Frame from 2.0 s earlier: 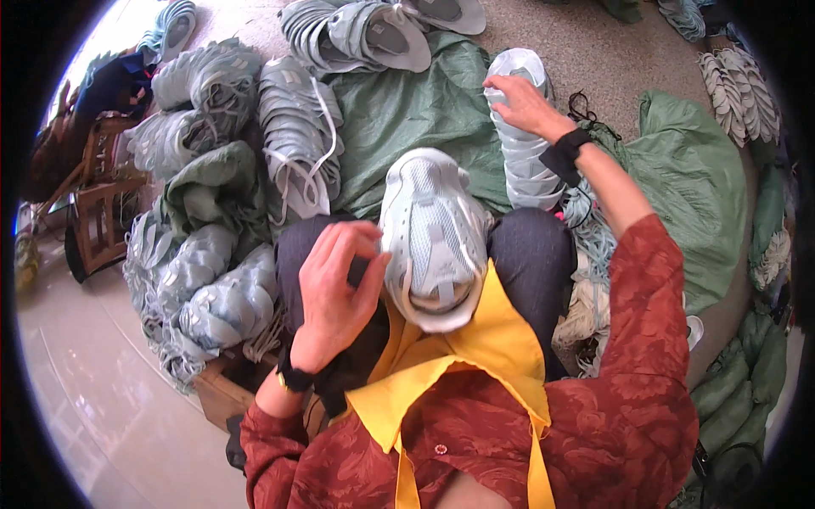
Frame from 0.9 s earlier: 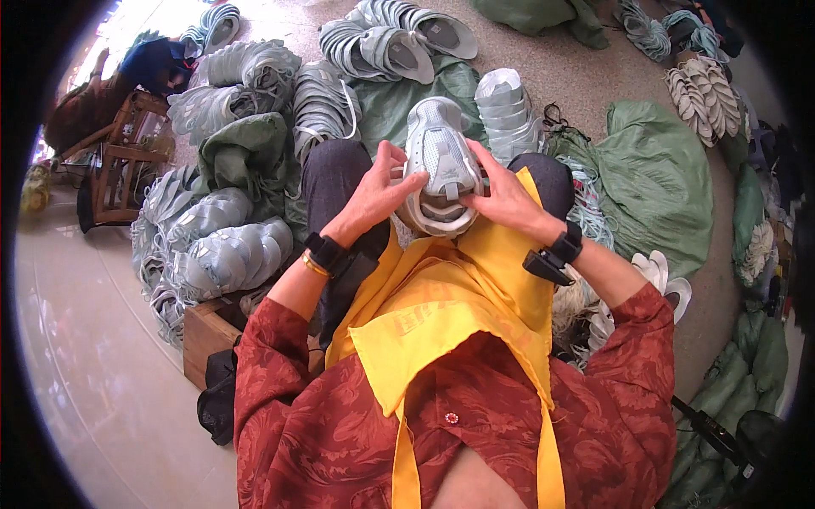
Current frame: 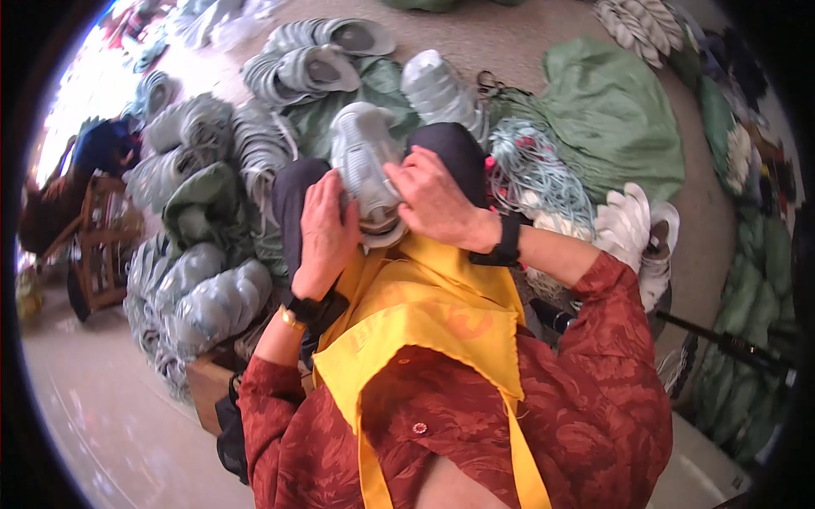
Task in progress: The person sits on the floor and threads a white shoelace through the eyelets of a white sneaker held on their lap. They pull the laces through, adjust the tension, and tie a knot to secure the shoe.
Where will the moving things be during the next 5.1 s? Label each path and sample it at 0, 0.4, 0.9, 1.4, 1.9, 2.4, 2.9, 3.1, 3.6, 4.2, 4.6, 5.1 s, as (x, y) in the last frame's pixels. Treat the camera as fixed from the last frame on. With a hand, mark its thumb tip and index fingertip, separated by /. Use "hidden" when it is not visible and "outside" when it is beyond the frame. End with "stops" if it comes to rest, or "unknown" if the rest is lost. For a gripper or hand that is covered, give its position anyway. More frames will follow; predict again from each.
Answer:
pale flat shoelace: hidden hidden hidden (504, 156) (464, 141) (451, 160) (456, 168) (464, 177) (412, 208) (376, 179) (382, 183) (378, 150)
left hand: (352, 202)/(341, 172) (346, 205)/(340, 188) (341, 210)/(338, 196) (335, 205)/(335, 176) (336, 178)/(331, 166) (386, 192)/(380, 213) (328, 179)/(354, 197) (329, 189)/(355, 204) (410, 213)/(399, 219) (356, 186)/(341, 182) (362, 196)/(347, 187) (360, 160)/(341, 163)
right hand: (405, 203)/(388, 165) (459, 166)/(459, 150) (496, 184)/(506, 176) (481, 166)/(480, 172) (394, 174)/(396, 170) (419, 201)/(416, 193) (590, 151)/(583, 150) (599, 160)/(595, 160) (425, 192)/(408, 183) (389, 178)/(390, 171) (396, 183)/(396, 177) (393, 152)/(399, 152)

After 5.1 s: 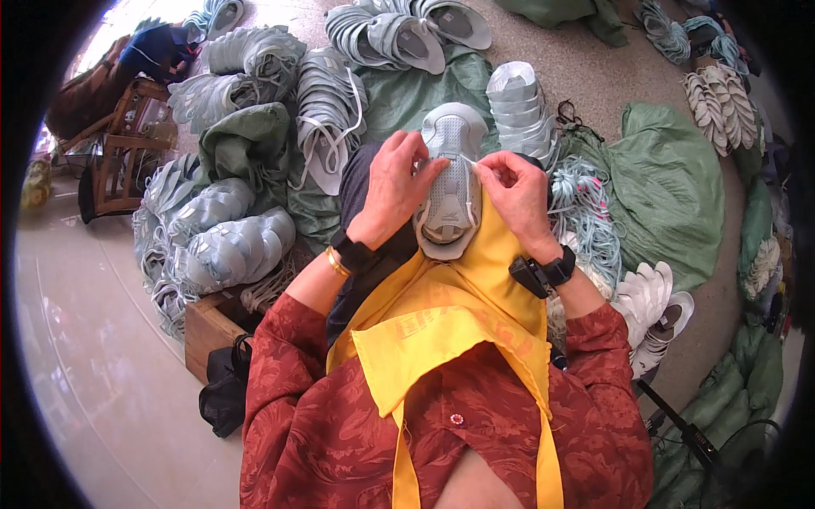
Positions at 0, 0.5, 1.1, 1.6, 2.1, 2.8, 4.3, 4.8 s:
pale flat shoelace: (463, 159) (459, 159) (458, 158) (449, 156) stops
left hand: (441, 162)/(422, 158) (447, 157)/(431, 152) (445, 154)/(428, 152) (438, 158)/(425, 155) (435, 158)/(426, 155) (432, 157)/(427, 151) (355, 171)/(353, 163) (370, 190)/(361, 179)
right hand: (477, 167)/(483, 168) (472, 163)/(474, 160) (470, 159)/(473, 158) (464, 155)/(465, 151) (467, 158)/(471, 156) (453, 158)/(457, 151) (507, 178)/(507, 173) (512, 183)/(513, 177)

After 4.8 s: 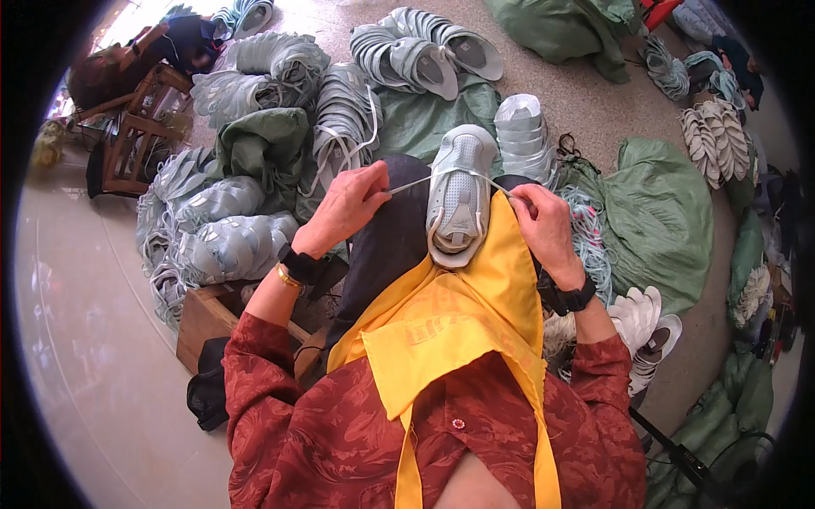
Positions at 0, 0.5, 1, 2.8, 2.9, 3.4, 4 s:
left hand: (387, 197)/(380, 185) (293, 172)/(294, 169) (111, 227)/(110, 227) (335, 227)/(331, 231) (385, 228)/(377, 234) (424, 176)/(420, 174) (431, 170)/(428, 169)
right hand: (516, 200)/(517, 196) (550, 216)/(548, 210) (631, 259)/(627, 251) (587, 229)/(580, 219) (531, 219)/(523, 210) (491, 170)/(486, 153) (479, 172)/(478, 165)

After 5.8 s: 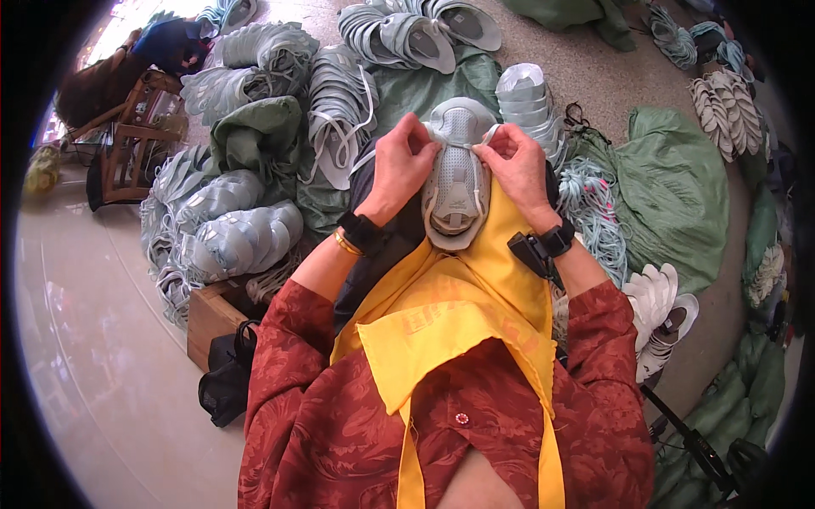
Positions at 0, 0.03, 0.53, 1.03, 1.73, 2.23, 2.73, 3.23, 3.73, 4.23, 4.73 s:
white mesh sneaker upper: (456, 173) (456, 173) (457, 173) (462, 174) (467, 174) (458, 173) (451, 176) (451, 177) (450, 174) (459, 190) (459, 190)
pale flat shoelace: (455, 144) (454, 143) (457, 146) (460, 147) (460, 148) (455, 148) (444, 153) (444, 151) (447, 146) (500, 185) (518, 144)
left hand: (436, 144)/(424, 140) (436, 143)/(422, 140) (438, 147)/(429, 143) (462, 161)/(442, 139) (465, 156)/(441, 141) (438, 171)/(438, 144) (432, 165)/(433, 146) (430, 157)/(435, 144) (430, 154)/(427, 144) (465, 176)/(463, 156) (498, 156)/(498, 150)
right hand: (477, 145)/(484, 141) (478, 145)/(485, 141) (472, 160)/(482, 148) (484, 157)/(482, 145) (480, 158)/(480, 147) (478, 156)/(480, 150) (447, 158)/(448, 150) (447, 155)/(450, 148) (459, 163)/(464, 156) (540, 211)/(544, 213) (554, 126)/(546, 114)

